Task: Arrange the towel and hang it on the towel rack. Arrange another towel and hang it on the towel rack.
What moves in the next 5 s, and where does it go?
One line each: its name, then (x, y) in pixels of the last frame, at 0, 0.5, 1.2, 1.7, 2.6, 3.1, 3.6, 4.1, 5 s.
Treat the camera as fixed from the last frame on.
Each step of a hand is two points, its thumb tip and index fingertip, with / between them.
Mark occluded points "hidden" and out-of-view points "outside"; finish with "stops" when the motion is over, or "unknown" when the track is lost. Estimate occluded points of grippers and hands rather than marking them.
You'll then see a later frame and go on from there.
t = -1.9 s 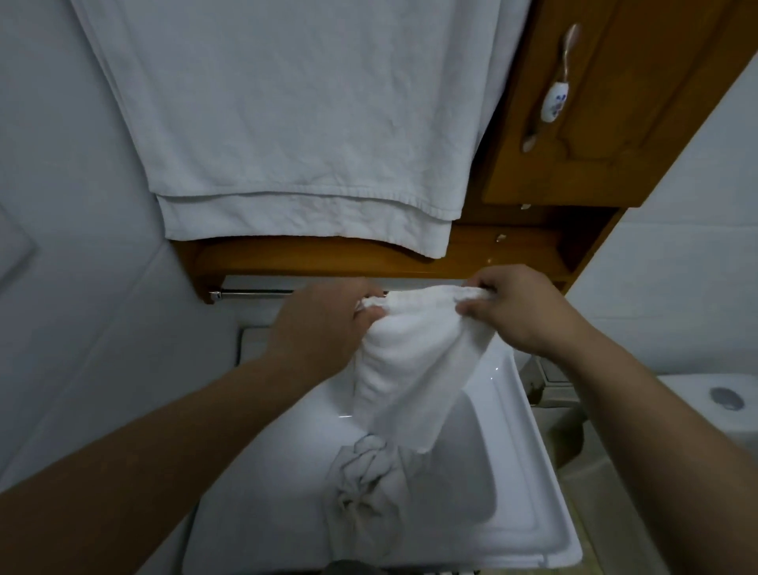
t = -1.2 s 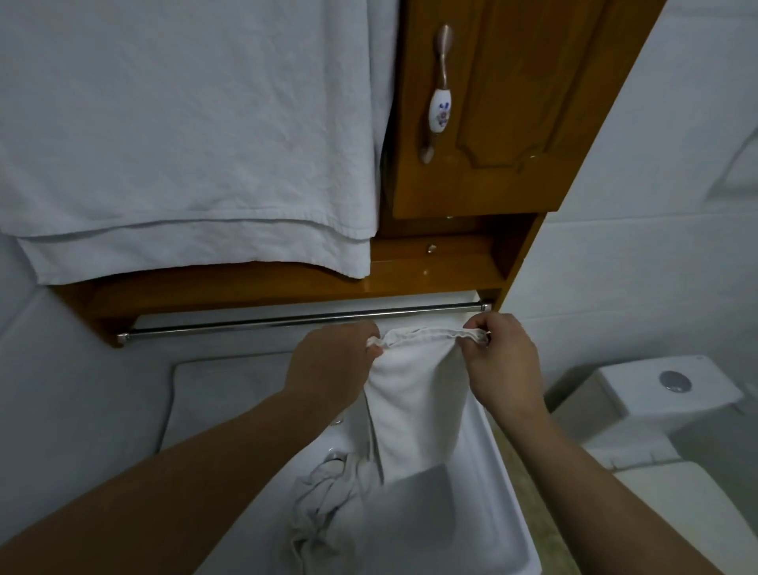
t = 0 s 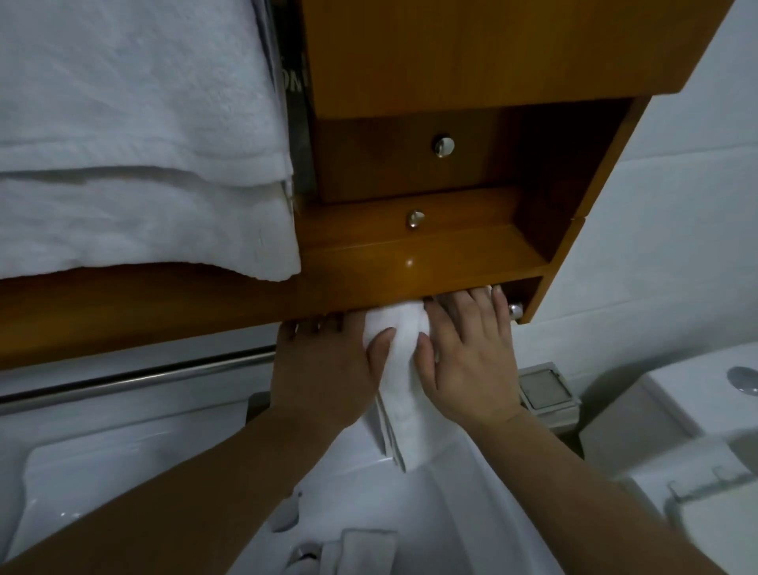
folded white hand towel: (406, 379) (418, 378) (422, 380) (406, 402) (438, 392) (439, 388) (395, 362) (456, 342) (456, 342)
white hand towel: (353, 555) (353, 555) (353, 555) (353, 555) (353, 555) (353, 555) (353, 555) (353, 555) outside
left hand: (388, 331)/(356, 307) (329, 347)/(283, 363) (330, 348)/(279, 361) (330, 346)/(283, 357) (335, 346)/(284, 359) (333, 350)/(285, 360) (295, 379)/(295, 347) outside/(208, 566) outside
right hand: (423, 332)/(431, 305) (424, 292)/(434, 320) (396, 290)/(408, 317) (345, 328)/(388, 333) (393, 306)/(425, 333) (376, 308)/(422, 340) (382, 334)/(402, 310) (343, 506)/(347, 491) outside

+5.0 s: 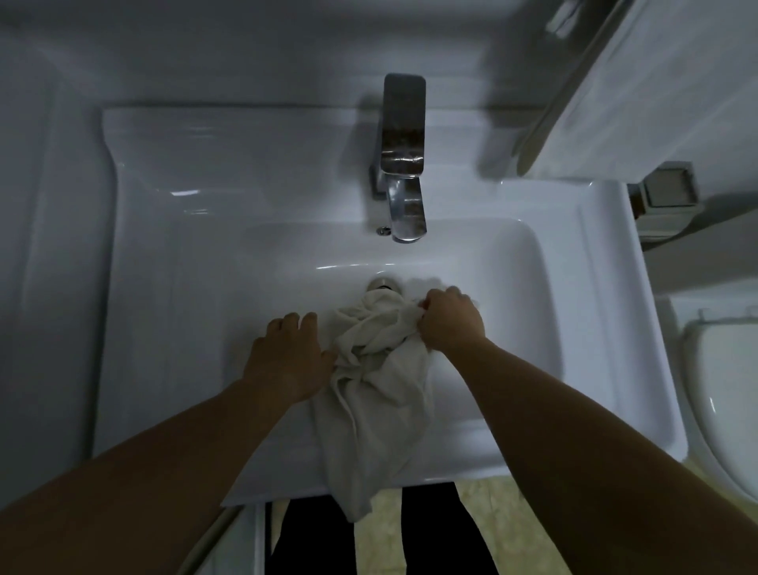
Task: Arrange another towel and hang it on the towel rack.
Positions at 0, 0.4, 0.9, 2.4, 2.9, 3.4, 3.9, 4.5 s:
white hand towel: (373, 385) (413, 506) hidden hidden hidden hidden hidden hidden
left hand: (331, 346)/(311, 310) (363, 346)/(339, 275) outside/(292, 88) unknown
right hand: (427, 312)/(429, 308) (410, 307)/(411, 282) unknown

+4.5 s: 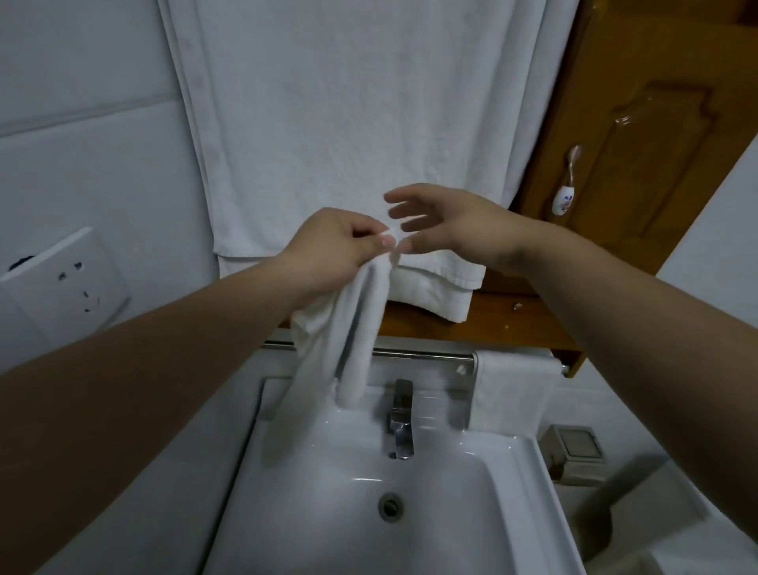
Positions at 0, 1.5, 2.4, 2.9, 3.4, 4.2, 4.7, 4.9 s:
white hand towel: (338, 338) (432, 307) (413, 278) (415, 271) (418, 263) (389, 293) (400, 302) (392, 307)
left hand: (393, 235)/(398, 238) (370, 312)/(371, 312) (390, 250)/(404, 231) (424, 287)/(383, 244) (343, 244)/(362, 265) (316, 213)/(316, 176) (418, 194)/(414, 173) (396, 162)/(400, 190)
right hand: (398, 248)/(385, 202) (464, 161)/(459, 176) (457, 173)/(444, 155) unknown

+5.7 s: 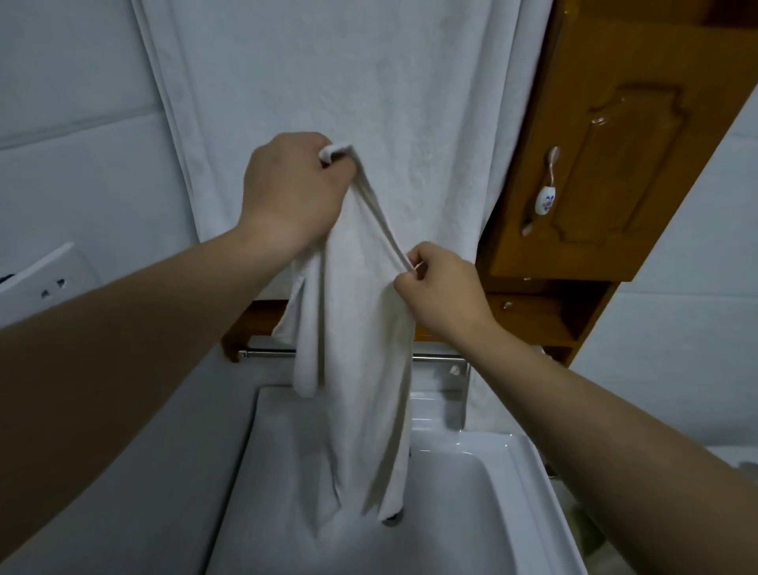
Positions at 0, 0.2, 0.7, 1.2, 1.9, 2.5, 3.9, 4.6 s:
white hand towel: (355, 338) (348, 351) (415, 337) (405, 367) (407, 342) (383, 357) (401, 337) (409, 399)
left hand: (338, 153)/(319, 184) (322, 167)/(307, 199) (359, 230)/(346, 258) (405, 260)/(421, 263) (366, 215)/(350, 246) (272, 241)/(258, 264) (359, 276)/(352, 285) (397, 252)/(420, 282)
right hand: (409, 274)/(408, 278) (397, 309)/(406, 314) (445, 247)/(430, 252) (416, 261)/(417, 263) (427, 292)/(427, 293) (475, 326)/(474, 335) (480, 285)/(476, 291) (427, 305)/(404, 284)

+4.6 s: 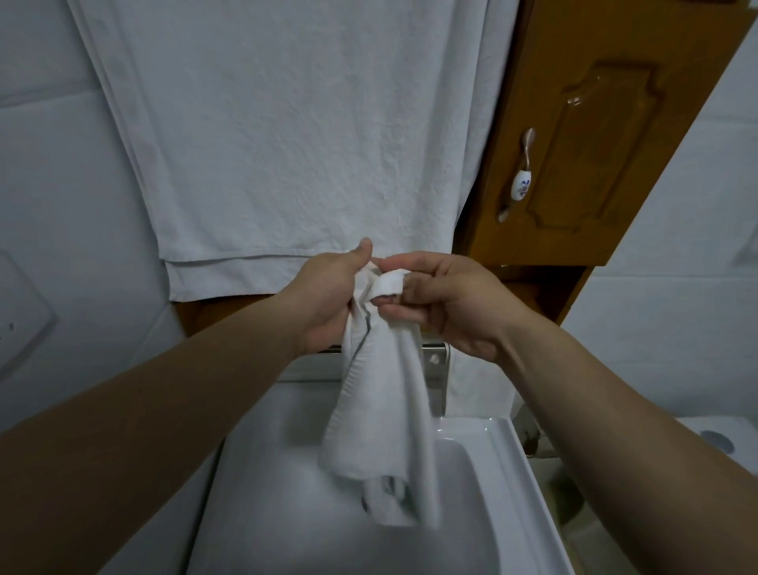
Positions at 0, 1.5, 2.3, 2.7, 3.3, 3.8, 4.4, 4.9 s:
white hand towel: (385, 397) (378, 371) (413, 367) (405, 369) (420, 344) (425, 343) (427, 339) (431, 333)
left hand: (369, 243)/(394, 273) (384, 231)/(431, 259) (395, 277)/(403, 282) (397, 285)/(413, 290) (374, 340)/(367, 336) (388, 341)/(377, 313) (362, 364)/(358, 359) (340, 368)/(347, 343)
right hand: (402, 298)/(377, 277) (376, 257)/(371, 253) (394, 235)/(398, 234) (414, 221)/(417, 221) (435, 197)/(436, 201) (437, 195)/(433, 199) (459, 188)/(453, 192) (465, 189)/(458, 194)

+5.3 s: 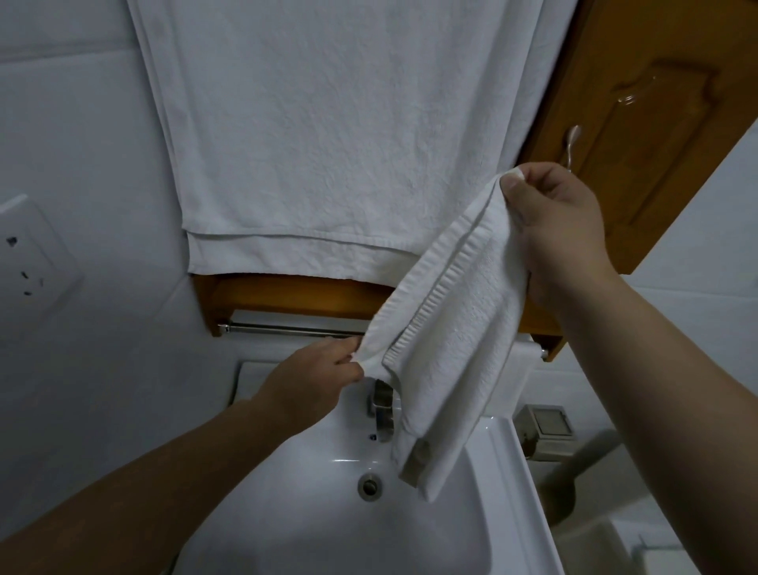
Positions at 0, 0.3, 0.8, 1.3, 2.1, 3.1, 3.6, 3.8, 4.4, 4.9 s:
white hand towel: (450, 330) (443, 332) (446, 335) (458, 339) (457, 352) (392, 317) (393, 320) (395, 297) (383, 328) (392, 327)
left hand: (344, 388)/(354, 373) (364, 358)/(368, 337) (395, 359)/(394, 341) (398, 361)/(394, 356) (353, 348)/(338, 296) (289, 236)/(297, 235) (289, 199)/(303, 198) (294, 203)/(306, 202) (285, 208)/(300, 209) (386, 227)/(384, 224)
right hand: (507, 176)/(500, 180) (494, 182)/(485, 186) (485, 175)/(478, 181) (504, 178)/(495, 182) (555, 219)/(545, 217) (526, 241)/(524, 239) (530, 239)/(525, 239) (542, 227)/(539, 227) (521, 218)/(519, 221) (442, 225)/(453, 224)

